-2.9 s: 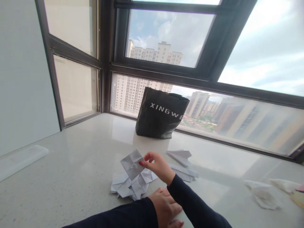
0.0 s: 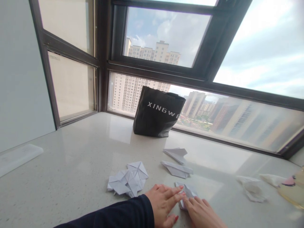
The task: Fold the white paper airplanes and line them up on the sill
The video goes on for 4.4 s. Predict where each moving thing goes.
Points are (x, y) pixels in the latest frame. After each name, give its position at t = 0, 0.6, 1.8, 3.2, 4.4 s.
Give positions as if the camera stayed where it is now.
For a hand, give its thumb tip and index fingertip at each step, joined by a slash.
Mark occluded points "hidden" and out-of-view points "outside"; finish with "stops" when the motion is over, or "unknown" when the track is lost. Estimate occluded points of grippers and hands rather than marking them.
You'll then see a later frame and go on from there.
white folded paper square: (137, 170) (136, 169) (185, 193) (193, 196) (193, 196)
white winged origami piece: (133, 182) (133, 182) (133, 182) (143, 168) (205, 179)
left hand: (179, 223)/(185, 199) (178, 223)/(179, 208) (180, 223)/(187, 205) (177, 222)/(179, 206) (179, 224)/(189, 215)

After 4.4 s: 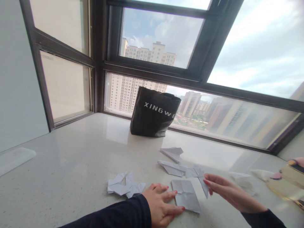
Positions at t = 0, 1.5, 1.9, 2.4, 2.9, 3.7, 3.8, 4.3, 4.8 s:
white folded paper square: (186, 195) (186, 195) (186, 195) (186, 195) (186, 199) (177, 177) stops
white winged origami piece: (198, 176) (173, 188) (173, 188) (173, 188) (173, 188) (173, 188) (173, 188) (169, 186) (182, 192)
white paper airplane: (172, 168) (171, 167) (170, 164) (173, 162) stops
left hand: (175, 222)/(184, 212) (175, 221)/(185, 211) (174, 221)/(184, 212) (175, 221)/(185, 210) (176, 221)/(186, 208) (177, 221)/(185, 206) (177, 221)/(184, 205) (177, 220)/(182, 202) (174, 221)/(176, 199)
right hand: (207, 183)/(206, 189) (174, 173)/(169, 165) (175, 168)/(170, 162) (186, 185)/(181, 176) (189, 208)/(184, 201) (183, 189)/(177, 184) (184, 189)/(178, 184) (179, 192)/(167, 187) (189, 189)/(184, 190)

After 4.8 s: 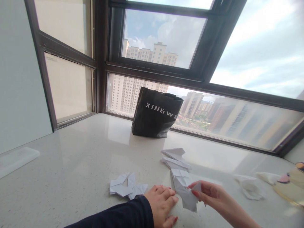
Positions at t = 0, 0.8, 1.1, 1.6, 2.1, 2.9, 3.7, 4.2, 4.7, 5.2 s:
white winged origami piece: (186, 194) (192, 207) (190, 204) (190, 204) (190, 204) (190, 204) hidden hidden hidden hidden
white winged origami piece: (120, 186) (120, 186) (120, 186) (117, 184) (138, 171) (195, 209) stops
white winged origami piece: (136, 188) (136, 188) (136, 188) (136, 188) (136, 188) (136, 188) (136, 188) (133, 186) (151, 179) (189, 202)
left hand: (177, 223)/(179, 201) (177, 225)/(188, 219) (178, 224)/(187, 219) unknown
right hand: (192, 191)/(188, 192) (197, 205)/(198, 198) (193, 189)/(194, 182) (119, 194)/(123, 186) (147, 175)/(144, 177) (203, 216)/(199, 217) (207, 209)/(197, 205) (132, 194)/(137, 183) (150, 183)/(152, 179) (193, 203)/(192, 204)

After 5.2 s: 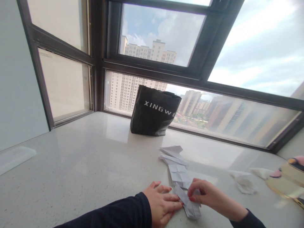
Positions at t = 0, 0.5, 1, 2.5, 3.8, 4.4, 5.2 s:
left hand: (175, 217)/(186, 208) (174, 217)/(183, 203) (175, 217)/(186, 207) (147, 169)/(152, 164) stops
right hand: (190, 199)/(189, 200) (193, 200)/(187, 197) (182, 182)/(184, 182) (140, 199)/(141, 177) (138, 200)/(141, 176) (139, 200)/(141, 178) (140, 198)/(142, 178)

